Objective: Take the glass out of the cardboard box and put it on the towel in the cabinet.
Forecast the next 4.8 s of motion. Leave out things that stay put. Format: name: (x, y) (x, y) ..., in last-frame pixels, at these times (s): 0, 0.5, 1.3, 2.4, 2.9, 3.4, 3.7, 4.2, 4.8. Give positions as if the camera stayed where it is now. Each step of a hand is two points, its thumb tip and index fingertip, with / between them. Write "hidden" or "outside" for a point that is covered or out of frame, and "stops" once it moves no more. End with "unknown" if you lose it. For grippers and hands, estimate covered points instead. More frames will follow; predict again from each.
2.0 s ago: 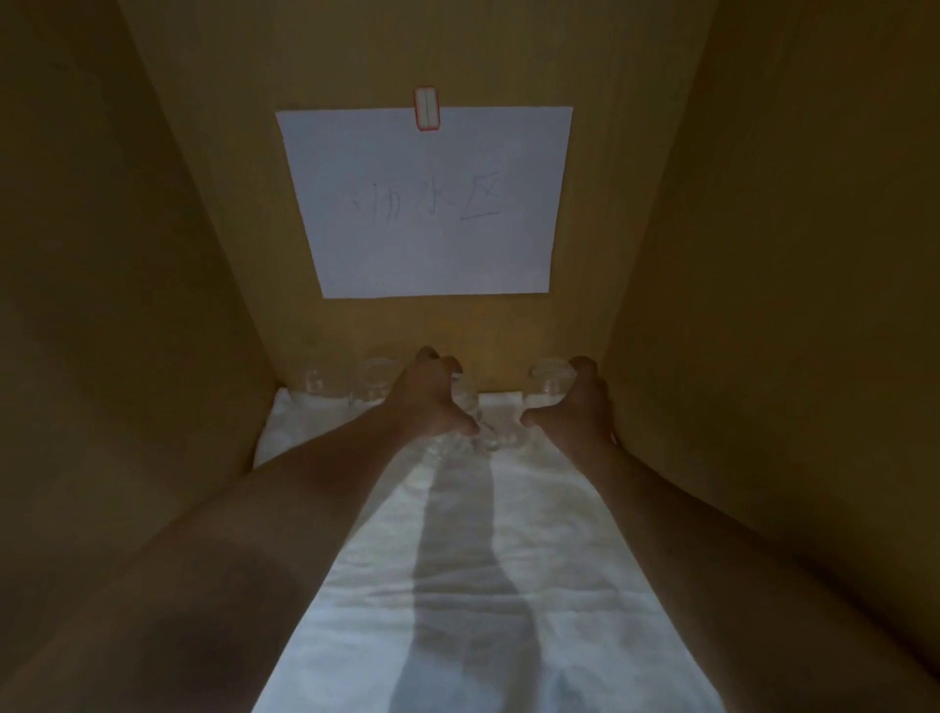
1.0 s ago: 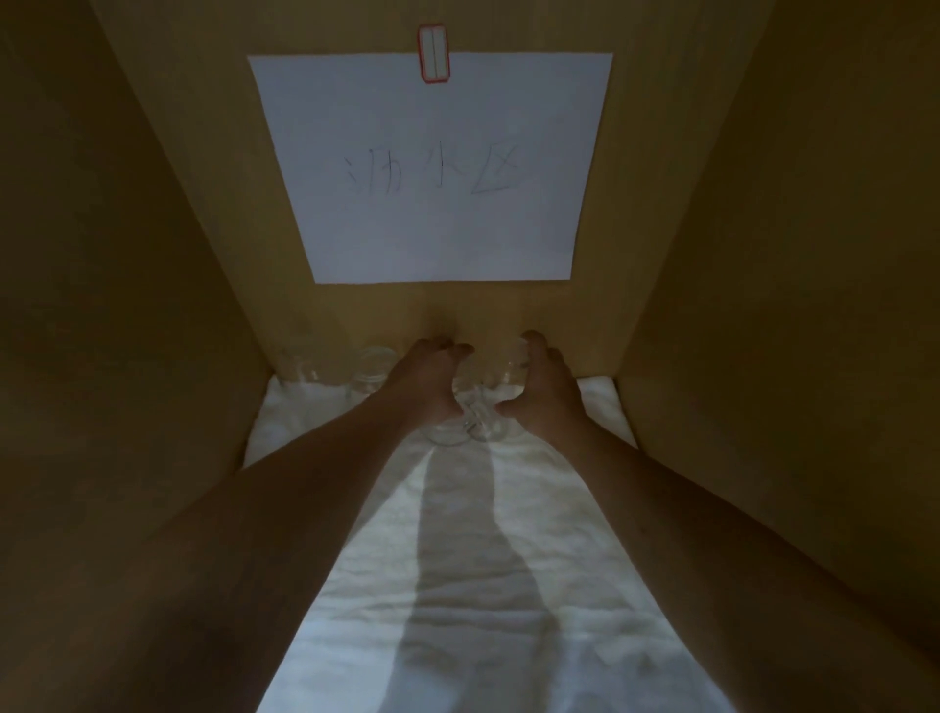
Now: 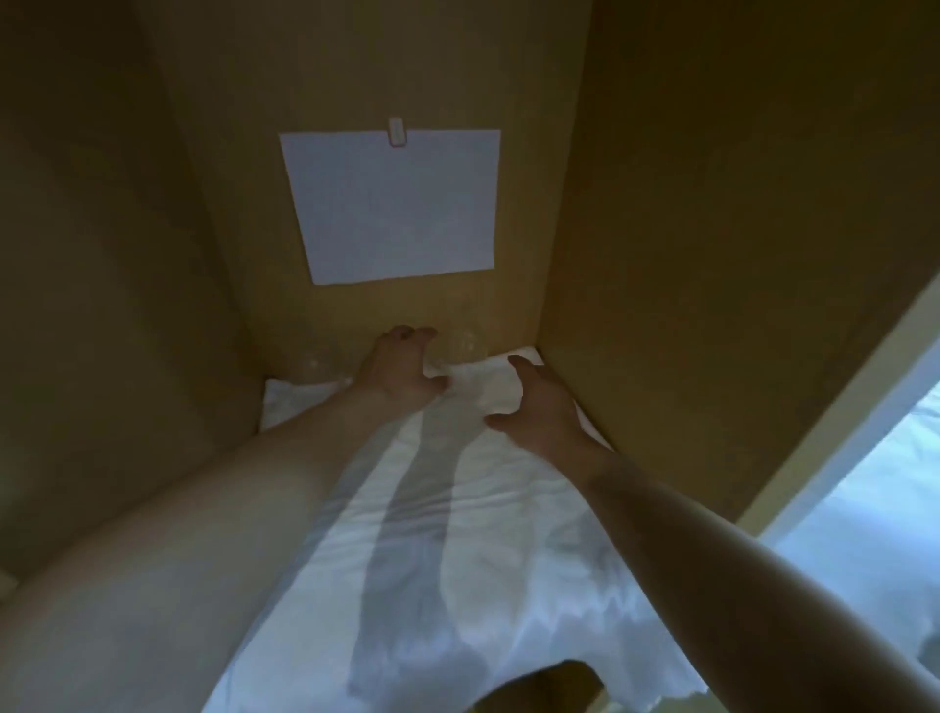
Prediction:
left hand: (451, 381)/(429, 332) (489, 449)/(453, 383) outside outside outside outside outside outside outside
right hand: (480, 418)/(512, 356) (520, 479)/(546, 391) outside outside outside outside outside outside outside

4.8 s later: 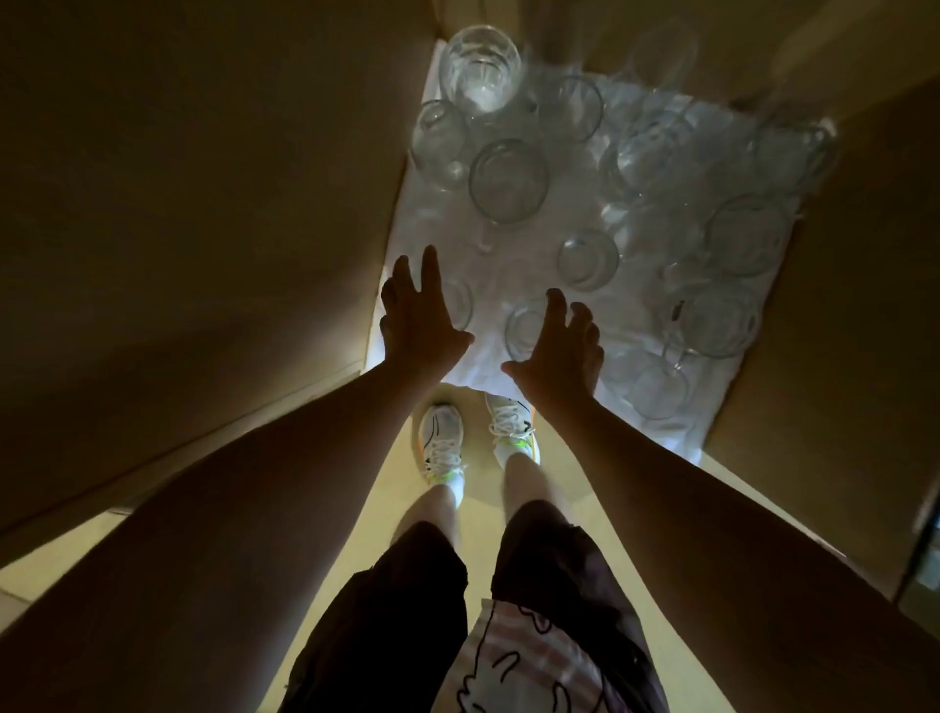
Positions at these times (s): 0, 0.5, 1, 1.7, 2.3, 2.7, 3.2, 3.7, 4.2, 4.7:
faceted glass mug with handle: (444, 306) (444, 306) (434, 331) (350, 464) hidden hidden hidden hidden hidden hidden
faceted glass mug with handle: (535, 332) (535, 332) (537, 358) (525, 460) outside hidden hidden hidden hidden hidden
left hand: (472, 332)/(425, 246) (464, 338)/(437, 263) (456, 377)/(430, 290) (377, 528)/(355, 399) unknown
right hand: (502, 363)/(554, 291) (517, 367)/(549, 294) (519, 391)/(554, 316) (476, 501)/(558, 388) outside unknown

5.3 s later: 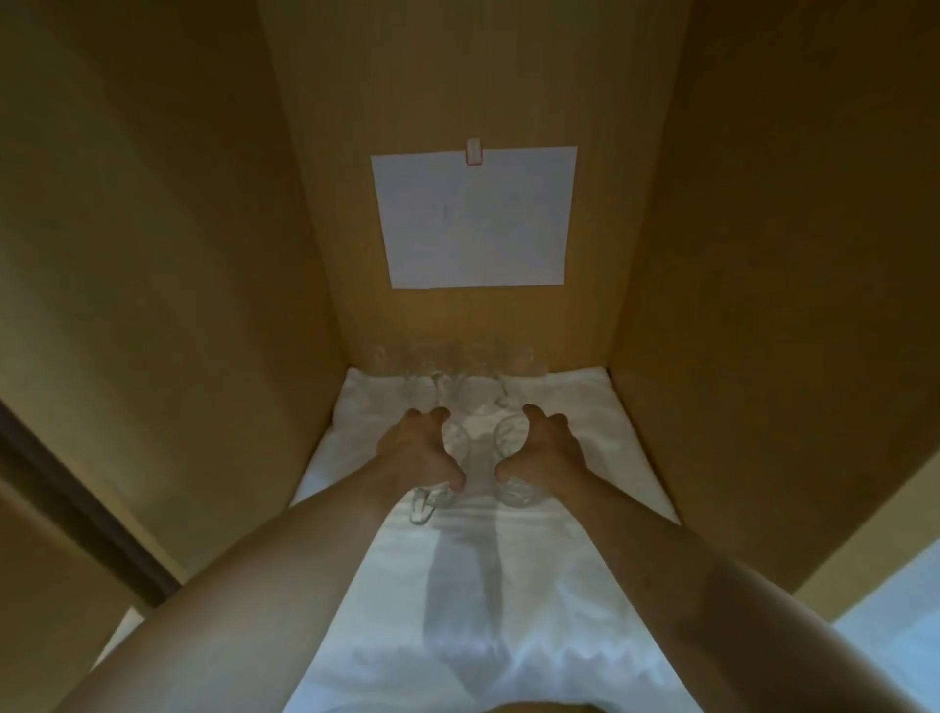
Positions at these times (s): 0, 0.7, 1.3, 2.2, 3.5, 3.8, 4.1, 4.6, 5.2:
faceted glass mug with handle: (441, 463) (445, 455) (448, 455) (462, 444) (482, 423) (483, 421) (466, 420) (444, 421) (410, 417)
faceted glass mug with handle: (520, 459) (524, 459) (529, 468) (526, 448) (575, 386) stops
left hand: (464, 491)/(447, 415) (458, 479)/(447, 405) (460, 478)/(448, 402) (474, 466)/(466, 401) (494, 446)/(491, 381) (496, 445)/(488, 380) (483, 436)/(463, 373) (450, 431)/(423, 374) (373, 484)/(356, 441)
right hand: (491, 472)/(525, 405) (488, 460)/(540, 427) (529, 428)/(553, 454) (499, 483)/(509, 413) (553, 362)/(589, 351) (568, 385)/(589, 382) (523, 409)/(525, 433) (458, 396)/(428, 409) (365, 412)/(400, 373)

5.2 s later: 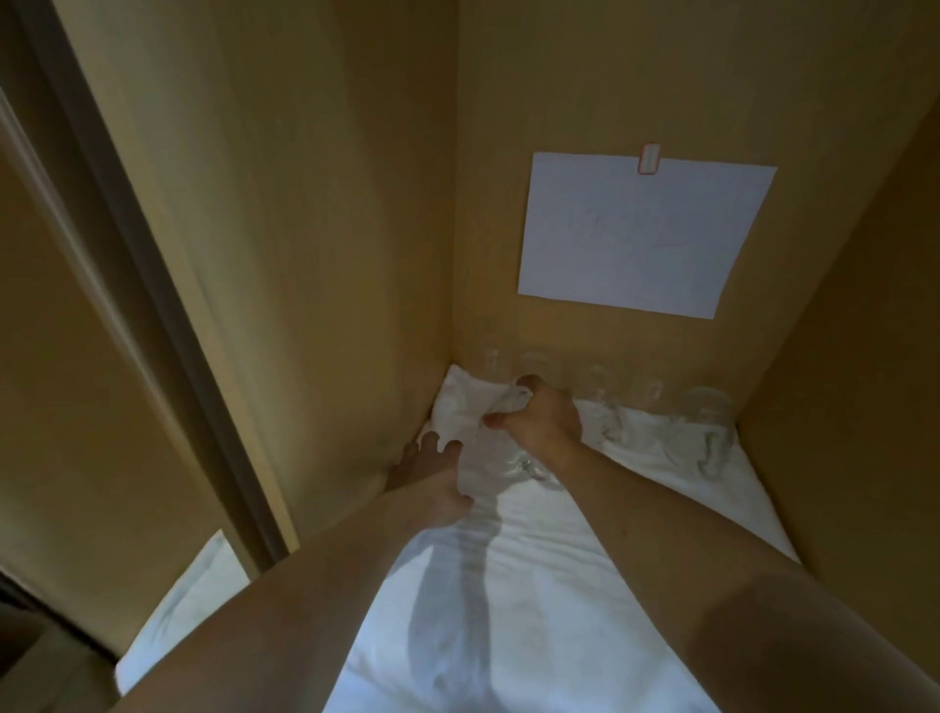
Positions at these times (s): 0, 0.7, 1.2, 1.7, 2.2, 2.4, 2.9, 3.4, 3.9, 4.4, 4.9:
faceted glass mug with handle: (517, 431) (472, 421) (476, 418) (476, 418) (476, 418) (476, 418) (476, 418) (476, 418) hidden hidden hidden
left hand: (472, 495)/(459, 444) (470, 497)/(455, 472) (496, 492)/(485, 472) (541, 517)/(525, 464) (539, 705)/(511, 608) outside/(433, 676) outside outside outside (20, 639)/(40, 569) (115, 588)/(143, 531)
right hand: (479, 418)/(516, 383) (436, 405)/(474, 371) (500, 425)/(542, 403) (589, 521)/(621, 460) (599, 707)/(620, 595) outside/(553, 641) outside outside outside (69, 646)/(129, 581) (150, 600)/(210, 552)

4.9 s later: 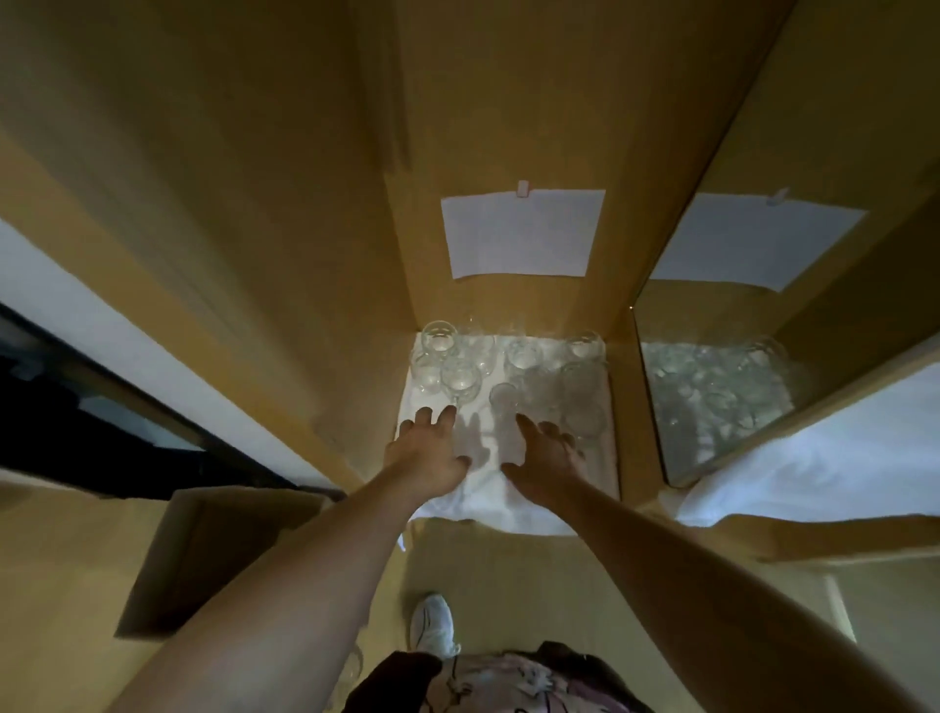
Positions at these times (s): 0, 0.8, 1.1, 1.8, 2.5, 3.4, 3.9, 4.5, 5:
tall clear glass tumbler: (505, 400) (505, 400) (505, 400) (505, 400) (501, 402) (492, 380) (501, 394) (892, 705) outside
tall clear glass tumbler: hidden hidden hidden hidden (556, 465) (556, 423) (598, 418) outside outside
left hand: (470, 455)/(449, 403) (493, 440)/(477, 396) (502, 430)/(483, 392) (512, 420)/(491, 380) (509, 415)/(495, 388) (510, 402)/(488, 353) (549, 410)/(493, 344) outside/(886, 570) unknown
right hand: (501, 459)/(521, 409) (530, 467)/(555, 440) (542, 460)/(558, 440) (538, 464)/(557, 441) (558, 472)/(556, 446) (537, 441)/(562, 393) (560, 442)/(630, 368) outside outside

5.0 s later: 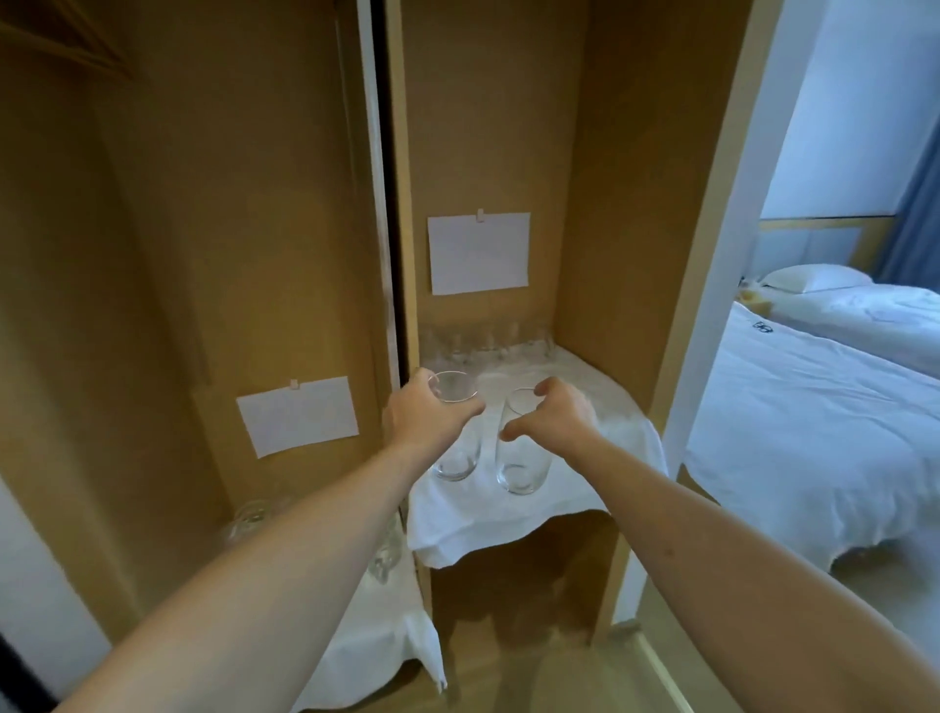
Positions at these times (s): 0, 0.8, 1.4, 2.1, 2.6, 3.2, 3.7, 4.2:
tall clear glass tumbler: (455, 426) (508, 371) (527, 364) (504, 372) (501, 370) (498, 348) (513, 349) (493, 347)
tall clear glass tumbler: (524, 441) (564, 380) (564, 371) (532, 372) (522, 375) (527, 350) (537, 347) (531, 340)
left hand: (487, 393)/(447, 384) (534, 355)/(502, 341) (544, 354)/(510, 346) (517, 366)/(489, 361) (511, 393)/(492, 378) (509, 359)/(489, 354) (513, 365)/(490, 346) (494, 362)/(482, 338)
right hand: (496, 432)/(535, 390) (546, 375)/(569, 346) (550, 368)/(555, 344) (517, 371)/(528, 356) (508, 375)/(529, 373) (515, 354)/(530, 348) (527, 347)/(539, 339) (527, 347)/(533, 328)

